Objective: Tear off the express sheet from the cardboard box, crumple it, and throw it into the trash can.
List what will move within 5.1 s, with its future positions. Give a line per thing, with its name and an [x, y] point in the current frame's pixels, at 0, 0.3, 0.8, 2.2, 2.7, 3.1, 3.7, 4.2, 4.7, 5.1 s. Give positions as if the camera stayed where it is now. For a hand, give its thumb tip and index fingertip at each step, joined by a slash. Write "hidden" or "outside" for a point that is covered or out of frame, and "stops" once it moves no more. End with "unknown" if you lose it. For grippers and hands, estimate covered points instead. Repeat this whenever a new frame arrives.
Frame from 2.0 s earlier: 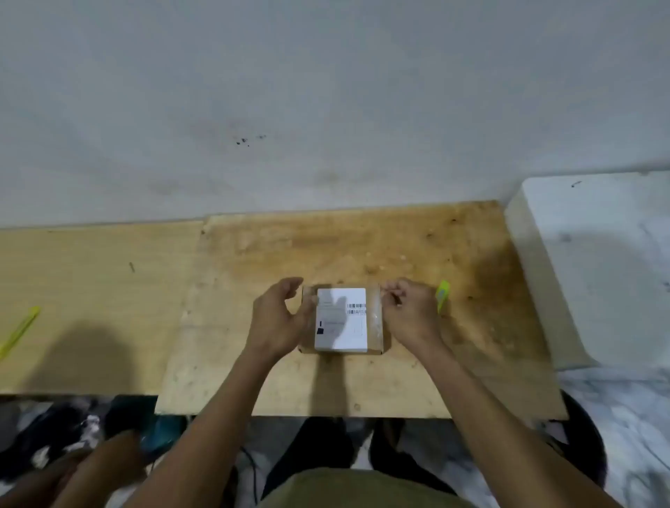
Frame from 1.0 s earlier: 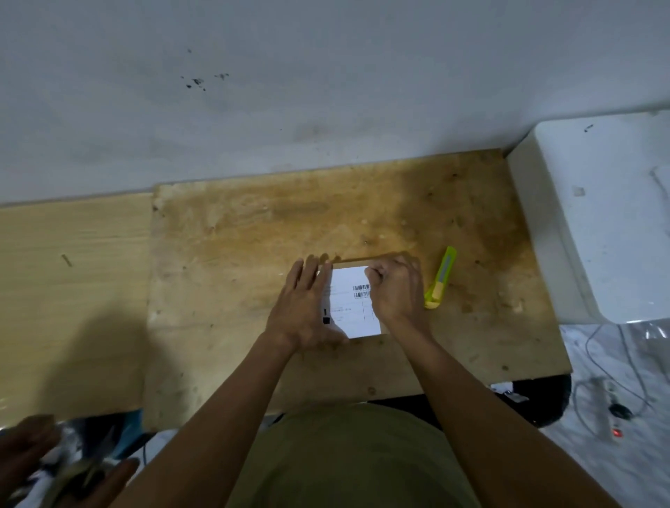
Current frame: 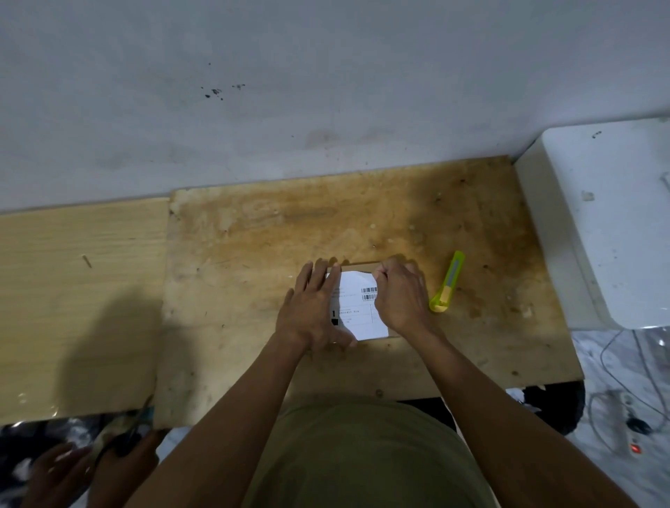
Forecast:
white paper shipping label: [359, 305] [358, 308] [358, 306] [357, 310] [357, 311] [357, 315] [357, 313] [355, 318] [357, 315] [354, 322]
left hand: [358, 342]/[333, 260] [356, 342]/[332, 260] [356, 340]/[334, 259] [330, 344]/[334, 262] [336, 353]/[332, 262] [330, 351]/[333, 262] [333, 355]/[333, 263] stops
right hand: [382, 274]/[379, 279] [377, 281]/[372, 288] [365, 281]/[365, 271] [377, 285]/[371, 277] [385, 293]/[377, 285] [371, 291]/[382, 302] [381, 295]/[377, 283] [372, 296]/[372, 303] [380, 294]/[372, 283] [373, 305]/[375, 312]

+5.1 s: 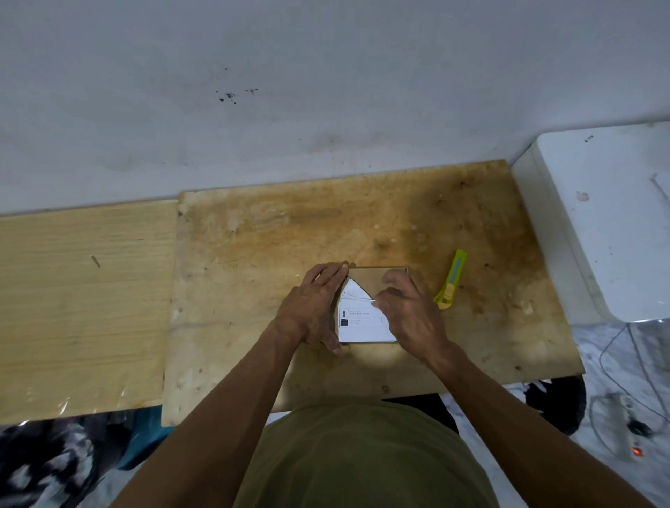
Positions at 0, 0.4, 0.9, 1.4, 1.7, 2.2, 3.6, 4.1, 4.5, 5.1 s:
small brown cardboard box: [370, 302] [372, 302] [367, 301] [366, 301] [366, 299] [364, 298] [358, 294] [366, 304] stops
white paper shipping label: [362, 316] [364, 325] [370, 324] [371, 334] [374, 353] [376, 364] [451, 293] [444, 296] [494, 304] [471, 303]
left hand: [339, 352]/[342, 261] [341, 353]/[343, 262] [344, 351]/[341, 266] [341, 350]/[340, 265] [342, 352]/[341, 266] [343, 353]/[342, 268] [358, 340]/[333, 266] [445, 328]/[430, 323] [474, 318]/[488, 256] [467, 283]/[463, 280]
right hand: [380, 301]/[382, 308] [385, 316]/[386, 321] [394, 316]/[398, 325] [396, 328]/[400, 336] [396, 355]/[398, 363] [400, 370]/[407, 371] [494, 296]/[486, 303] [484, 297]/[478, 310] [523, 293]/[523, 288] [501, 287]/[490, 280]

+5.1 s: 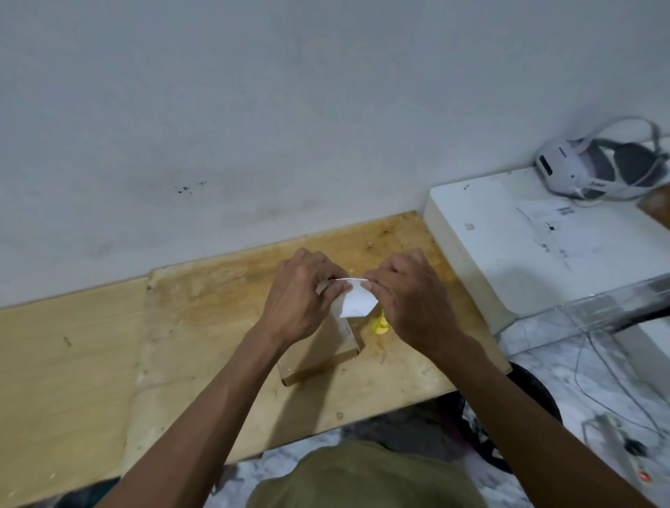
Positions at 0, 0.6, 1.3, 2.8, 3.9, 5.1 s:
white paper shipping label: [356, 296] [287, 302] [338, 335] [618, 387] [554, 362] [597, 401]
left hand: [347, 281]/[348, 282] [282, 282]/[281, 293] [337, 308]/[348, 321] [617, 365]/[594, 374] [536, 343]/[544, 340] [588, 378]/[575, 374]
right hand: [371, 280]/[368, 278] [452, 295]/[444, 298] [359, 315]/[358, 320] [632, 364]/[623, 369] [659, 407]/[668, 396] [634, 425]/[630, 424]

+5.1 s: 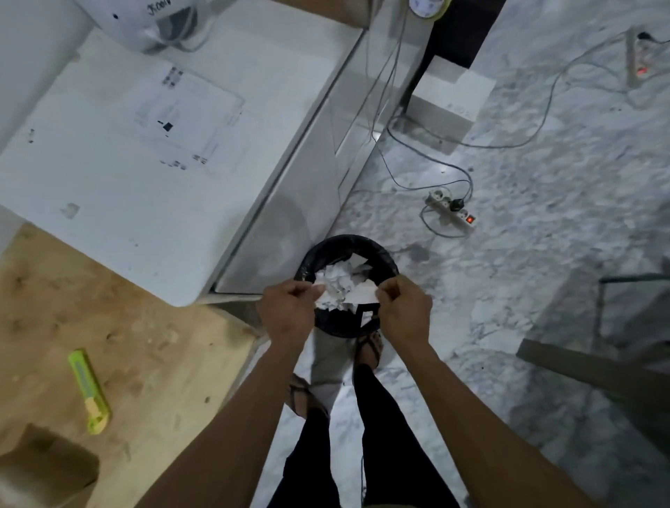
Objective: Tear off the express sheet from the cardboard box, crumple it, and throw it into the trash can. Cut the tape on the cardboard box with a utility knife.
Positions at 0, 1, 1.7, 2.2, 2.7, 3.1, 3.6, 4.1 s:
white paper shipping label: [345, 295] [342, 274] [339, 270] [346, 268] hidden hidden hidden hidden
left hand: [324, 283]/[315, 284] [325, 278]/[323, 262] [327, 273]/[329, 265] [342, 272]/[334, 258] [332, 268]/[315, 257] [301, 300]/[290, 293] outside outside
right hand: [385, 289]/[384, 287] [373, 274]/[371, 268] [374, 275]/[371, 270] [380, 274]/[377, 268] [375, 272]/[374, 268] [354, 275]/[357, 268] outside/[147, 473] outside

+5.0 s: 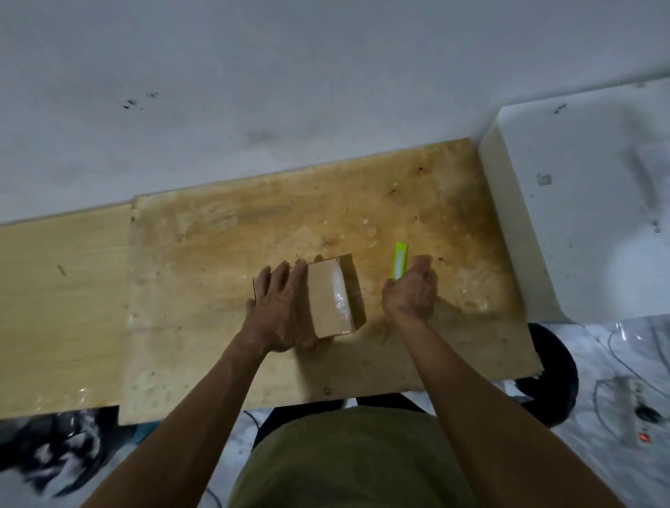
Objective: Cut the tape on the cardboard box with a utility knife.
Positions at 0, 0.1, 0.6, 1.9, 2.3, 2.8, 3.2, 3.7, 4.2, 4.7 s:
yellow-green utility knife: [399, 267] [399, 261] [376, 273] [348, 283] [347, 285] [345, 287] [344, 286] [341, 284] [341, 294] [345, 310]
right hand: [390, 281]/[418, 262] [395, 279]/[412, 263] [359, 279]/[370, 263] [353, 296]/[358, 267] [351, 298]/[357, 269] [348, 300]/[355, 269] [347, 302]/[353, 270] [344, 301]/[350, 268] [349, 312]/[353, 276] [350, 329]/[352, 293]

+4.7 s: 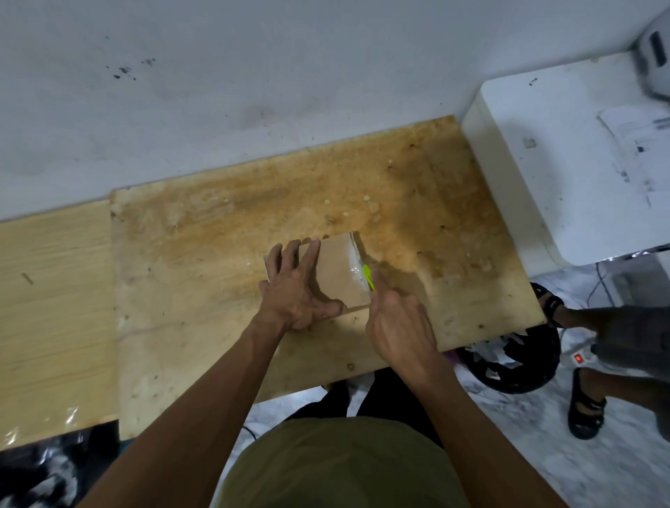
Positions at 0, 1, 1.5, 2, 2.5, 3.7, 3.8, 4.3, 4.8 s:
small brown cardboard box: [325, 278] [327, 278] [318, 280] [315, 278] [309, 282] [312, 287] [310, 286] [313, 284] [314, 282]
yellow-green utility knife: [368, 278] [405, 269] [327, 219] [342, 215] [360, 252] [361, 263] [355, 251] [329, 240] [298, 237]
left hand: [343, 309]/[314, 239] [344, 310]/[313, 239] [336, 295]/[258, 271] [316, 280]/[265, 297] [308, 295]/[285, 285] [340, 337]/[280, 264] [345, 330]/[297, 260] [343, 317]/[282, 265] [339, 313]/[282, 268]
right hand: [376, 296]/[373, 261] [397, 276]/[402, 293] [327, 242]/[345, 241] [337, 248]/[355, 246] [345, 278]/[360, 288] [343, 278]/[356, 291] [343, 259]/[350, 255] [331, 248]/[325, 240] [313, 234]/[295, 227]

